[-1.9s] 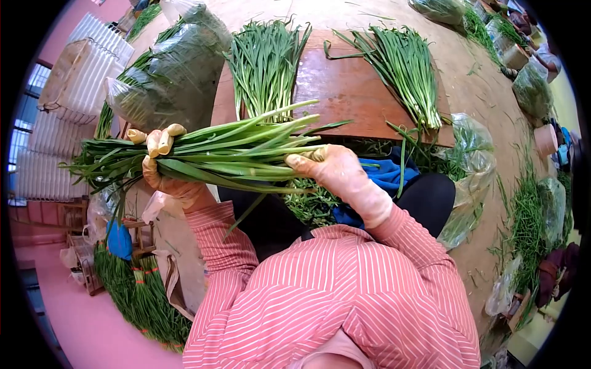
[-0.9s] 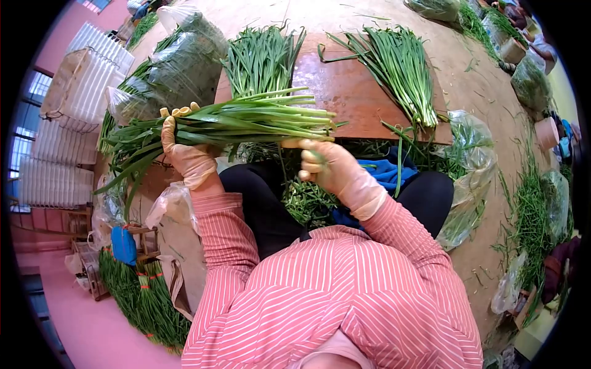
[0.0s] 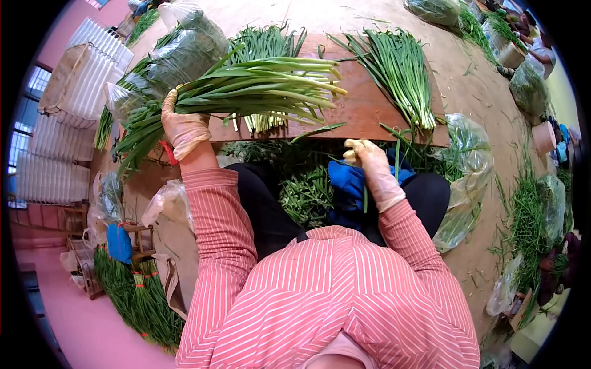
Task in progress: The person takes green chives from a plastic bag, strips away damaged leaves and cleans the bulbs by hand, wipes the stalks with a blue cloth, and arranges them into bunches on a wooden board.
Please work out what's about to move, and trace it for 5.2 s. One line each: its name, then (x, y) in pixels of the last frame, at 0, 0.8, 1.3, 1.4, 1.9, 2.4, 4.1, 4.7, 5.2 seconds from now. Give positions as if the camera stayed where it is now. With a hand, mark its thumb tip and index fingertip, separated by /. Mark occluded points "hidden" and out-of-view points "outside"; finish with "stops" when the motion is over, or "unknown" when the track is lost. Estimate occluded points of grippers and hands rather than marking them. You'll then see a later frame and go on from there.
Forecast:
bunch of green chives: (226, 93) (239, 98) (240, 97) (245, 98) (233, 110) (219, 138) (343, 74) (330, 90) (331, 90)
left hand: (171, 90)/(179, 84) (196, 90)/(197, 82) (192, 89)/(198, 81) (195, 89)/(201, 81) (184, 103)/(190, 97) (159, 133)/(158, 107) (333, 110)/(354, 113) (329, 118)/(348, 123) (340, 131)/(349, 134)
right hand: (349, 143)/(345, 141) (342, 118)/(355, 109) (338, 115)/(341, 108) (327, 112)/(325, 107) (357, 136)/(366, 124) (376, 147)/(387, 123) (331, 64)/(328, 74) (347, 112)/(358, 110) (342, 123)/(351, 125)

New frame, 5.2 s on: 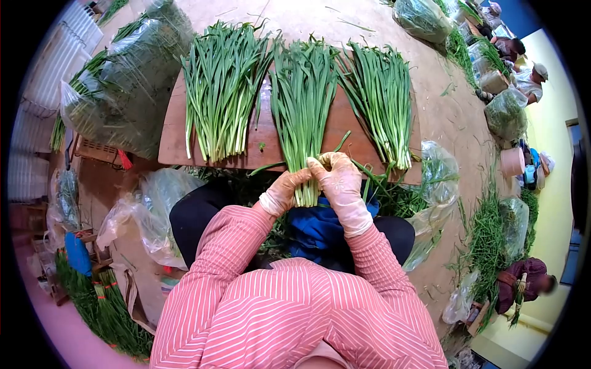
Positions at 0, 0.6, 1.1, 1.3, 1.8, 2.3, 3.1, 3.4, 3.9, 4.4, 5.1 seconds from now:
bunch of green chives: (303, 120) (292, 113) (294, 112) (300, 110) (304, 135) (282, 107) (276, 89) (285, 87) (300, 130) (288, 115) (305, 117)
blue cloth: (319, 229) (319, 229) (319, 229) (319, 229) (319, 229) (325, 221) (344, 205) (333, 201) (323, 223) (329, 209) (316, 225)
left hand: (307, 172)/(317, 172) (304, 154)/(316, 137) (304, 149)/(316, 142) (312, 156)/(325, 152) (285, 127)/(323, 126) (298, 103)/(303, 104) (303, 92)/(296, 89) (311, 93)/(303, 88) (299, 111)/(312, 101) (295, 116)/(308, 123) (309, 161)/(322, 164)
right hand: (312, 163)/(321, 164) (315, 231)/(311, 230) (319, 168)/(319, 180) (294, 173)/(303, 169) (315, 200)/(304, 205) (322, 233)/(328, 210) (367, 202)/(379, 177) (323, 207)/(318, 177) (363, 214)/(351, 185) (314, 242)/(316, 214) (297, 196)/(298, 193)

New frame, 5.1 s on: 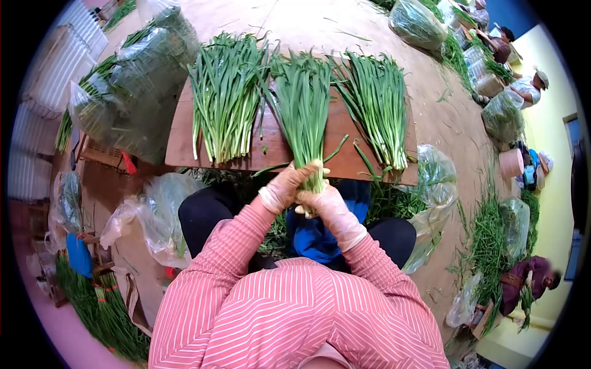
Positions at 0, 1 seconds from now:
bunch of green chives: (305, 120) (313, 103)
left hand: (309, 159)/(321, 164) (238, 120)/(195, 98)
right hand: (298, 193)/(299, 191) (301, 103)/(301, 105)

